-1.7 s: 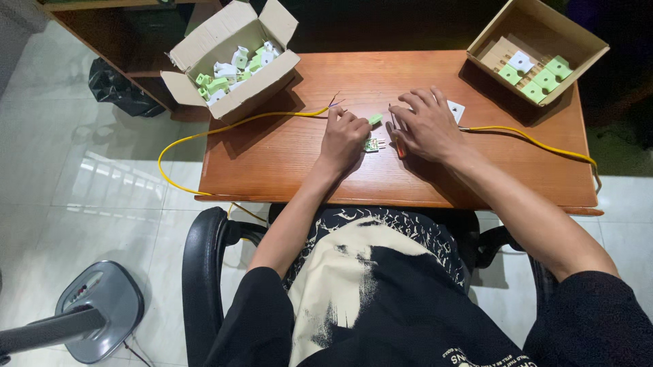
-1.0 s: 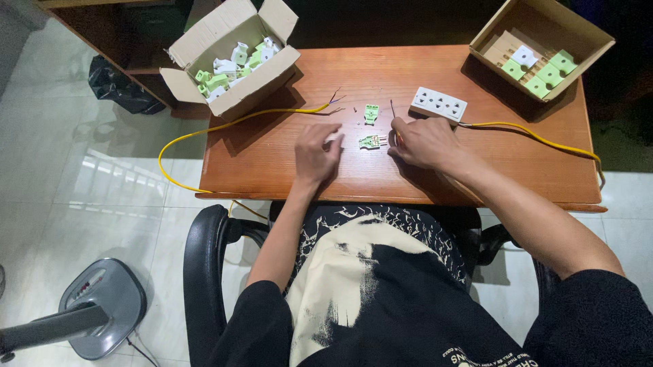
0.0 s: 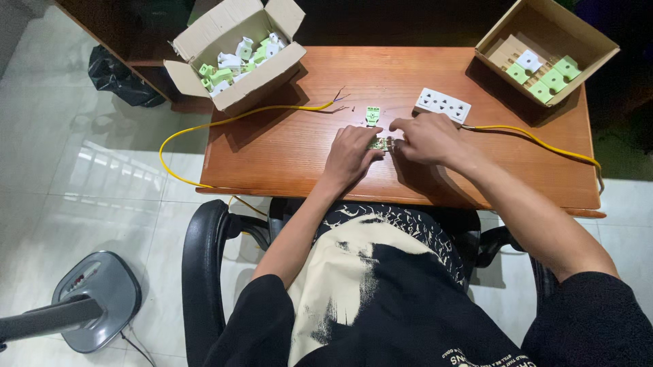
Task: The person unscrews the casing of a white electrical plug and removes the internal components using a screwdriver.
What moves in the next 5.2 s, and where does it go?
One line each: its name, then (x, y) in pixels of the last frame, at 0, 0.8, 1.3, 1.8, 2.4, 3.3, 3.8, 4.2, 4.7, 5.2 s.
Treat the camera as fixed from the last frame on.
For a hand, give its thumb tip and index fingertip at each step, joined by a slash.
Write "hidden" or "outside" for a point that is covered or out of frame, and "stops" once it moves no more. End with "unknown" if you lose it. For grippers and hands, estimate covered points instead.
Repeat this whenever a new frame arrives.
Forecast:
green plug base half: (379, 145) (378, 145) (357, 137) (331, 128) stops
metal plug pin: (389, 141) (390, 135) (390, 132) (386, 119) (374, 119) (379, 124) stops
metal plug pin: (389, 147) hidden hidden hidden (394, 135) stops
left hand: (384, 151)/(383, 129) (383, 154)/(381, 132) (359, 138)/(357, 125) (390, 123)/(387, 114) (378, 125)/(372, 117) (382, 130)/(376, 123) stops
right hand: (402, 143)/(398, 131) (397, 143)/(397, 145) (404, 130)/(406, 132) (394, 126)/(392, 126) (417, 103)/(417, 96) (418, 98)/(416, 102) (421, 101)/(411, 96) (423, 112)/(411, 86) (426, 90)/(414, 91) (422, 107)/(414, 80)

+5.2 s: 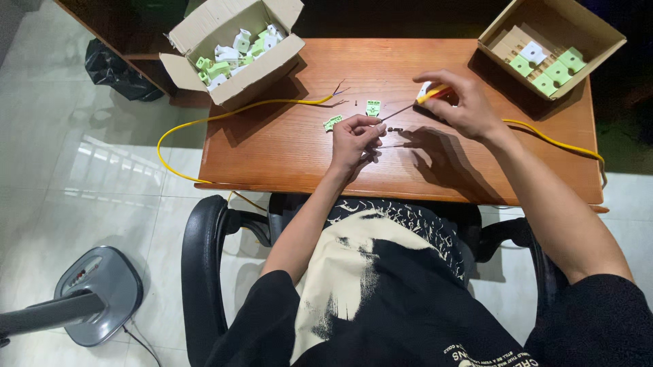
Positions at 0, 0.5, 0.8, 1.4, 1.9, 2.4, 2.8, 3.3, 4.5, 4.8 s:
orange-handled screwdriver: (420, 100) (421, 102) (422, 103) (423, 100) (434, 88) (428, 101) (418, 104) (418, 112) (414, 108) (415, 107)
metal plug pin: (395, 129) (395, 129) (395, 129) (395, 129) (395, 129) (388, 123) (387, 126) (392, 135) (375, 120) (376, 120)
left hand: (386, 126)/(379, 121) (385, 128)/(381, 124) (386, 128)/(382, 125) (387, 127)/(382, 124) (384, 128)/(391, 119) (384, 126)/(386, 119) (384, 125)/(379, 104) (389, 132)/(385, 111) (379, 124)/(355, 88) (381, 126)/(358, 91)
right hand: (424, 101)/(415, 73) (431, 94)/(417, 76) (430, 90)/(417, 80) (428, 90)/(419, 84) (438, 79)/(432, 75) (434, 88)/(427, 88) (422, 94)/(417, 90) (418, 99)/(411, 94) (415, 96)/(405, 94) (424, 87)/(408, 86)

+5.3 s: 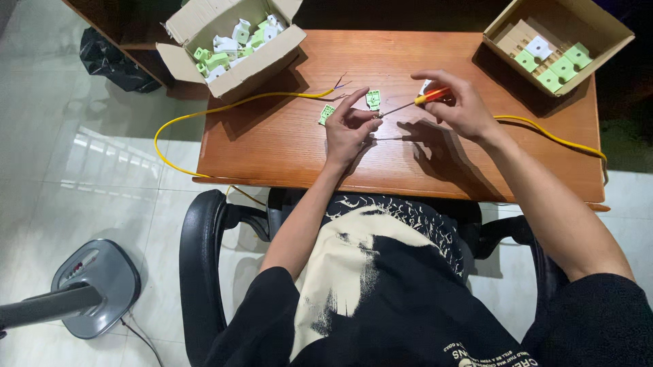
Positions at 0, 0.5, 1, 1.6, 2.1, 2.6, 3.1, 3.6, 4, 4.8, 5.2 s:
metal plug pin: (377, 115) (377, 116) (377, 115) (377, 115) (379, 115) (381, 114) (384, 119) (400, 107) (399, 110) (390, 119) (388, 123)
left hand: (383, 122)/(365, 86) (385, 123)/(370, 89) (383, 123)/(365, 86) (383, 122)/(365, 87) (380, 119)/(365, 87) (386, 122)/(377, 90) (391, 122)/(369, 85) (335, 91)/(325, 76) (342, 85)/(338, 74) (380, 122)/(382, 112) (380, 124)/(385, 111)
right hand: (426, 106)/(413, 72) (424, 89)/(411, 87) (424, 95)/(413, 86) (424, 95)/(410, 92) (427, 91)/(414, 85) (404, 128)/(400, 122) (390, 126)/(386, 124) (404, 112)/(401, 108) (406, 113)/(402, 110) (402, 115)/(402, 116) (399, 120)/(401, 122)

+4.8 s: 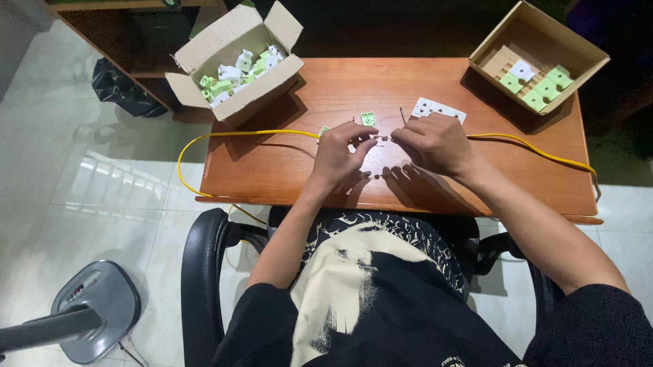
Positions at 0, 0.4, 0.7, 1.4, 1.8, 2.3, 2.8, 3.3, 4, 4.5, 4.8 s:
orange-handled screwdriver: (404, 120) (404, 120) (404, 120) (404, 120) (404, 120) (404, 120) (404, 120) (403, 122) (380, 135) (378, 137) (375, 140)
metal plug pin: (385, 139) (383, 143) (382, 144) (382, 147) (381, 147) (381, 149) (380, 151) (380, 154) stops
left hand: (376, 142)/(378, 133) (376, 144)/(381, 132) (378, 148)/(382, 137) (380, 153)/(383, 143) (380, 155)/(379, 134) (382, 156)/(383, 145) (378, 156)/(378, 149) (376, 159)/(377, 152) (376, 159)/(377, 154) (376, 159)/(375, 154) (374, 162)/(373, 157)
right hand: (396, 135)/(397, 136) (394, 140)/(396, 141) (394, 141)/(395, 142) (392, 142)/(389, 144) (390, 141)/(391, 144) (392, 142)/(391, 145) (398, 138)/(388, 127) (420, 133)/(418, 122) (399, 130)/(400, 128) (397, 133)/(399, 132) (391, 140)/(392, 138)

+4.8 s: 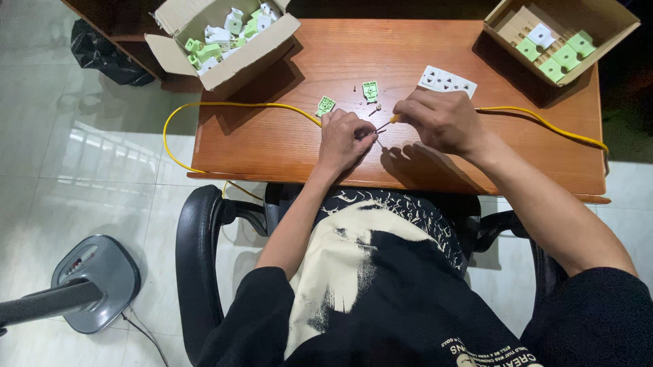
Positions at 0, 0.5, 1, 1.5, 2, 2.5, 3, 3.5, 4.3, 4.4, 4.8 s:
orange-handled screwdriver: (396, 118) (385, 118) (386, 119) (390, 121) (388, 120) (381, 121) (379, 125) (379, 118) stops
right hand: (396, 114)/(396, 111) (384, 113)/(389, 113) (387, 113)/(394, 116) (390, 114)/(397, 118) (386, 115)/(394, 115) (372, 126)/(390, 115) (373, 127)/(388, 117) (372, 133)/(380, 106) (372, 121)/(385, 108) (371, 131)/(385, 110) (370, 120)/(389, 108)

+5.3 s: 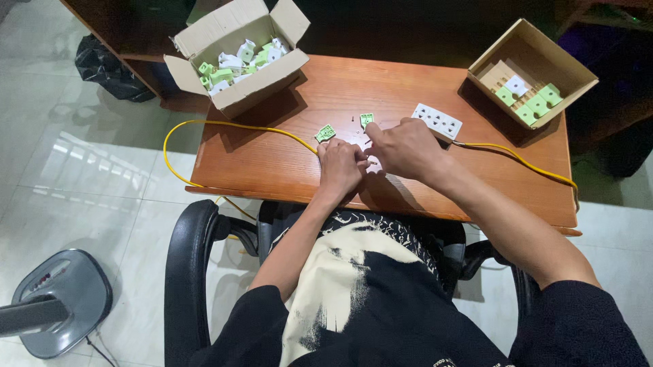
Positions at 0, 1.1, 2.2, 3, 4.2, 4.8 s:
orange-handled screwdriver: hidden hidden hidden (371, 154) (412, 145) (394, 119)
left hand: (365, 165)/(363, 161) (369, 164)/(368, 163) (369, 164)/(368, 161) (367, 162)/(367, 161) (347, 168)/(354, 159) (354, 169)/(359, 166)
right hand: (367, 150)/(378, 139) (369, 152)/(379, 140) (369, 158)/(380, 149) (368, 156)/(378, 151) (412, 152)/(415, 141) (378, 144)/(376, 142)

